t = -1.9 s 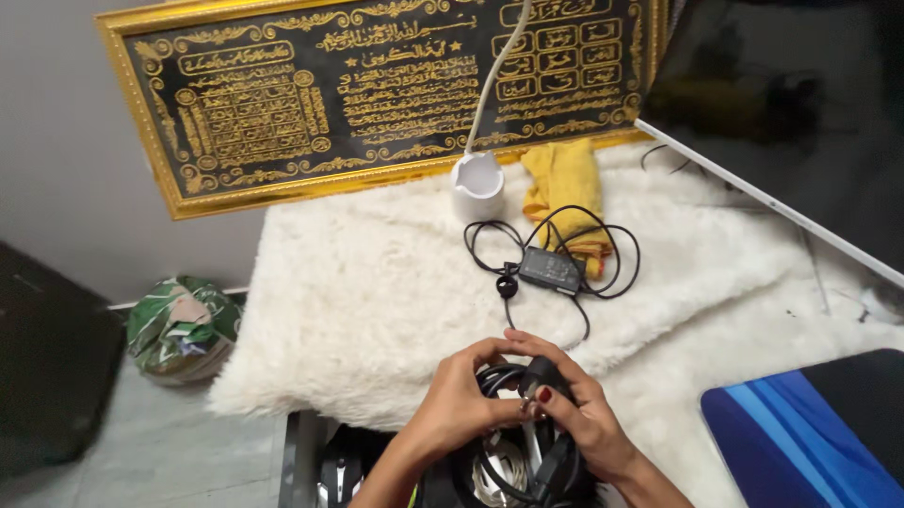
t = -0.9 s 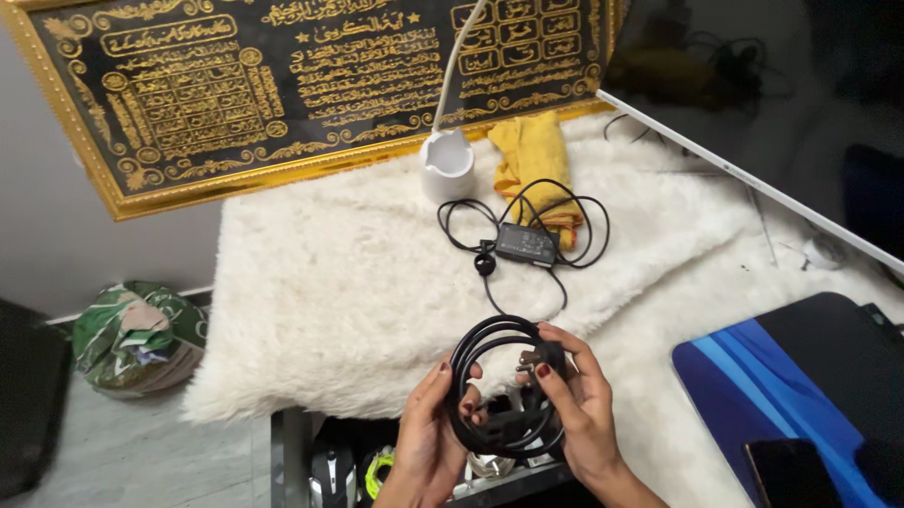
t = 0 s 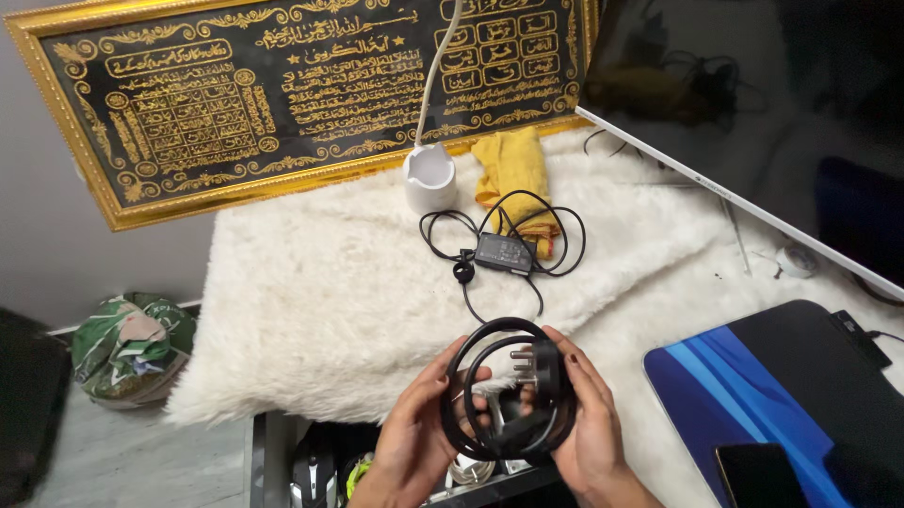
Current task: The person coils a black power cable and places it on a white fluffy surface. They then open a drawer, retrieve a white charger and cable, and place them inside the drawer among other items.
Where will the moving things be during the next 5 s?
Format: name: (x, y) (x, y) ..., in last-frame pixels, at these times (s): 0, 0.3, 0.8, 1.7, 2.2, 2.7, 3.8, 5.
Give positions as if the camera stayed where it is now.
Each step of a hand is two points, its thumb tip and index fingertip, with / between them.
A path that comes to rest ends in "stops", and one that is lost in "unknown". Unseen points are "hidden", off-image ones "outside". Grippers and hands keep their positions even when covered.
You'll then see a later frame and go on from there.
left hand: (442, 380)/(464, 341) (437, 356)/(476, 355) (447, 376)/(481, 340) (446, 364)/(473, 341) (435, 356)/(458, 328) (442, 365)/(458, 319) (446, 363)/(465, 320) (441, 348)/(463, 317)
right hand: (571, 359)/(544, 330) (561, 358)/(535, 332) (566, 358)/(530, 341) (573, 362)/(565, 352) (574, 370)/(554, 337) (581, 361)/(569, 340) (599, 353)/(575, 342) (587, 365)/(571, 348)

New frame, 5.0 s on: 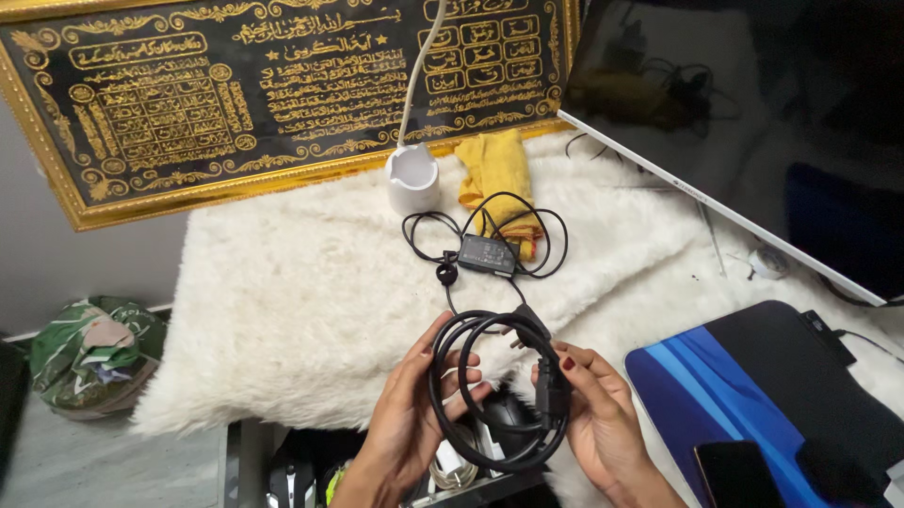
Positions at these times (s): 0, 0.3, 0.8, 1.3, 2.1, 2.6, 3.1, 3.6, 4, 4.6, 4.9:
coiled black power cable: (499, 389) (492, 391) (489, 380) (481, 388) (509, 369) (479, 357) (430, 336) (434, 342) (453, 339) (460, 327) (467, 313)
left hand: (426, 351)/(448, 319) (424, 353)/(439, 318) (427, 345)/(444, 309) (422, 353)/(439, 312) (460, 336)/(468, 299) (420, 324)/(438, 285) (381, 304)/(402, 259) (390, 293)/(401, 260) (407, 291)/(416, 261) (432, 290)/(433, 256) (422, 270)/(426, 243)
right hand: (570, 367)/(554, 349) (549, 376)/(545, 351) (533, 375)/(542, 336) (538, 385)/(540, 346) (538, 379)/(560, 335) (556, 348)/(510, 347) (494, 328)/(505, 274) (471, 317)/(468, 277) (513, 301)/(479, 300) (514, 309)/(502, 299) (519, 320)/(506, 306)

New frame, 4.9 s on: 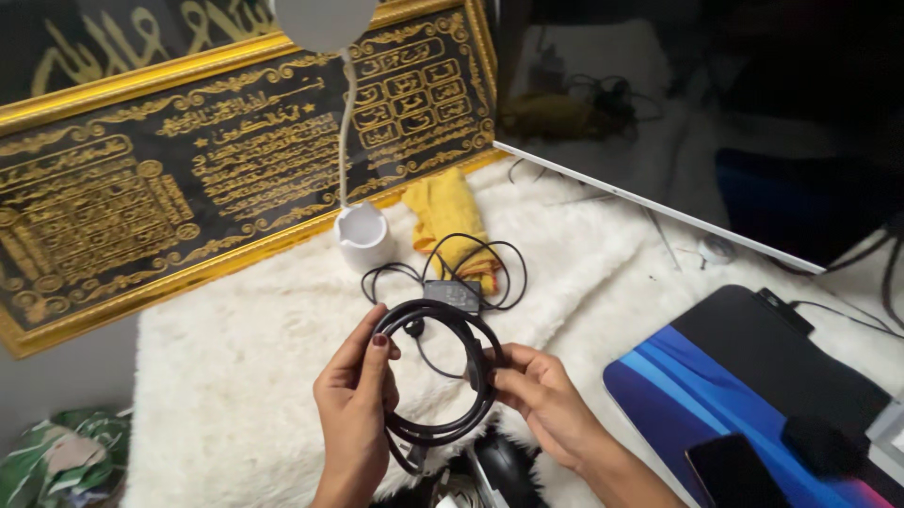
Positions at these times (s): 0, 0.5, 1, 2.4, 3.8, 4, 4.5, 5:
coiled black power cable: (436, 375) (444, 370) (436, 380) (450, 398) (455, 400) (461, 397) (447, 401) (439, 403)
left hand: (380, 342)/(381, 310) (381, 338)/(386, 311) (382, 352)/(387, 320) (391, 378)/(388, 339) (401, 374)/(408, 336) (404, 377)/(418, 342) (381, 386)/(386, 347) (387, 396)/(395, 349)
right hand: (491, 371)/(477, 357) (508, 370)/(492, 337) (494, 360)/(481, 352) (478, 360)/(496, 354) (496, 360)/(502, 375) (503, 355)/(502, 375) (489, 373)/(492, 357) (487, 362)/(484, 350)

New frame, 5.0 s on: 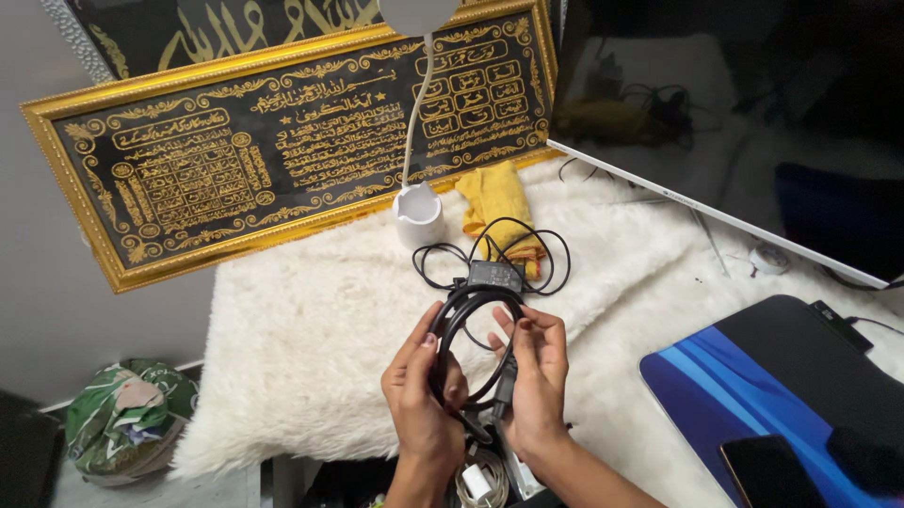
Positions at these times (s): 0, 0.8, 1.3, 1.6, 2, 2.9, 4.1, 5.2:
coiled black power cable: (476, 356) (486, 347) (479, 348) (444, 349) (446, 349) (411, 317) (488, 365) (482, 356)
left hand: (430, 339)/(441, 302) (435, 352)/(465, 345) (425, 351)/(459, 360) (384, 353)/(417, 356) (386, 353)/(419, 356) (345, 321)/(376, 325) (439, 327)/(457, 357) (442, 318)/(451, 350)
right hand: (524, 326)/(523, 316) (530, 325)/(542, 309) (527, 327)/(535, 315) (516, 348)/(507, 317) (486, 368)/(482, 342) (509, 408)/(492, 421) (522, 347)/(521, 308) (531, 302)/(522, 284)

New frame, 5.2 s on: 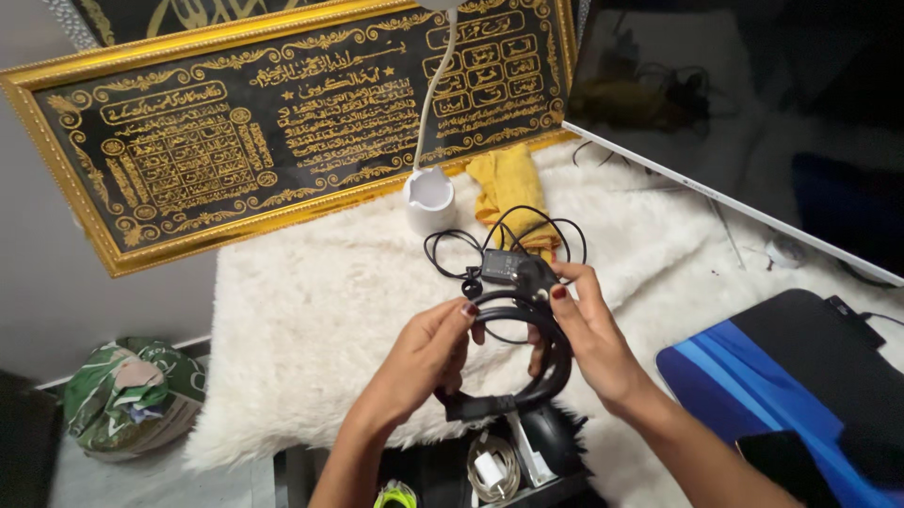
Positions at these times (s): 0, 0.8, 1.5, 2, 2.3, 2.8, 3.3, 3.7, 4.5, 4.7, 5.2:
coiled black power cable: (508, 347) (486, 353) (516, 351) (522, 345) (517, 335) (529, 350) (513, 366) (516, 363) (523, 363) stops
left hand: (467, 309)/(476, 341) (454, 304)/(466, 326) (494, 299)/(509, 310) (489, 297)/(499, 319) (465, 287)/(481, 310) (486, 305)/(492, 327) (473, 319)/(481, 340) (470, 314)/(478, 339) (475, 314)/(487, 337) (490, 326)/(500, 339) (479, 305)/(497, 317)
right hand: (560, 292)/(547, 273) (519, 298)/(500, 291) (539, 283)/(516, 274) (576, 271)/(549, 269) (607, 287)/(594, 274) (592, 290)/(559, 284) (574, 330)/(549, 300) (572, 317)/(537, 283) (576, 304)/(541, 263) (575, 302)/(544, 262) (569, 314)/(536, 277)

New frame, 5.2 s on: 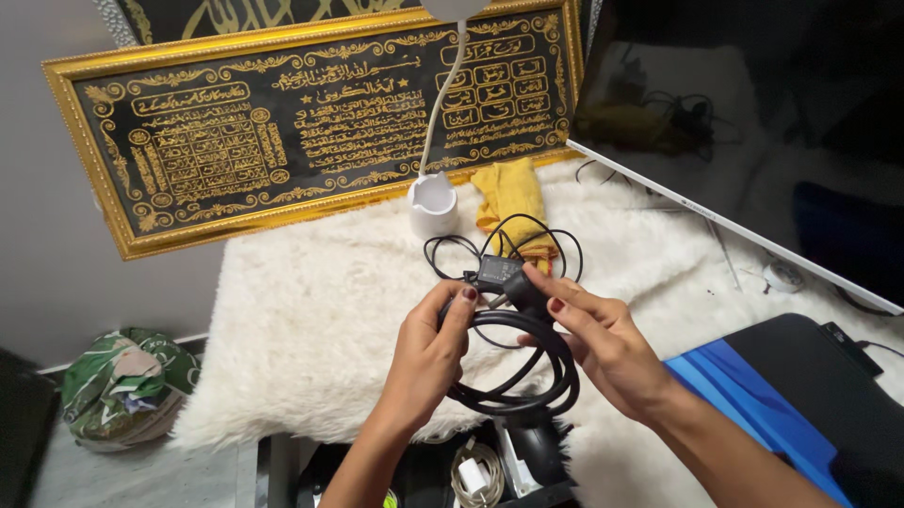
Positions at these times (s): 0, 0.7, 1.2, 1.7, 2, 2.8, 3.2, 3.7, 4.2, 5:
coiled black power cable: (508, 350) (500, 328) (520, 353) (514, 362) (516, 370) (515, 373) (510, 365) (497, 349) (496, 347) (521, 365)
left hand: (468, 293)/(485, 308) (443, 280)/(465, 274) (487, 308)/(514, 307) (461, 298)/(485, 318) (462, 272)/(486, 321) (481, 281)/(504, 312) (476, 286)/(491, 301) (440, 280)/(448, 308) (419, 299)/(446, 330) (483, 347)/(464, 325)
right hand: (554, 308)/(525, 272) (557, 287)/(536, 251) (555, 281)/(536, 264) (541, 303)/(514, 275) (541, 303)/(508, 277) (518, 345)/(496, 287) (507, 345)/(493, 288) (549, 356)/(514, 279) (551, 329)/(530, 297) (560, 323)/(528, 306)

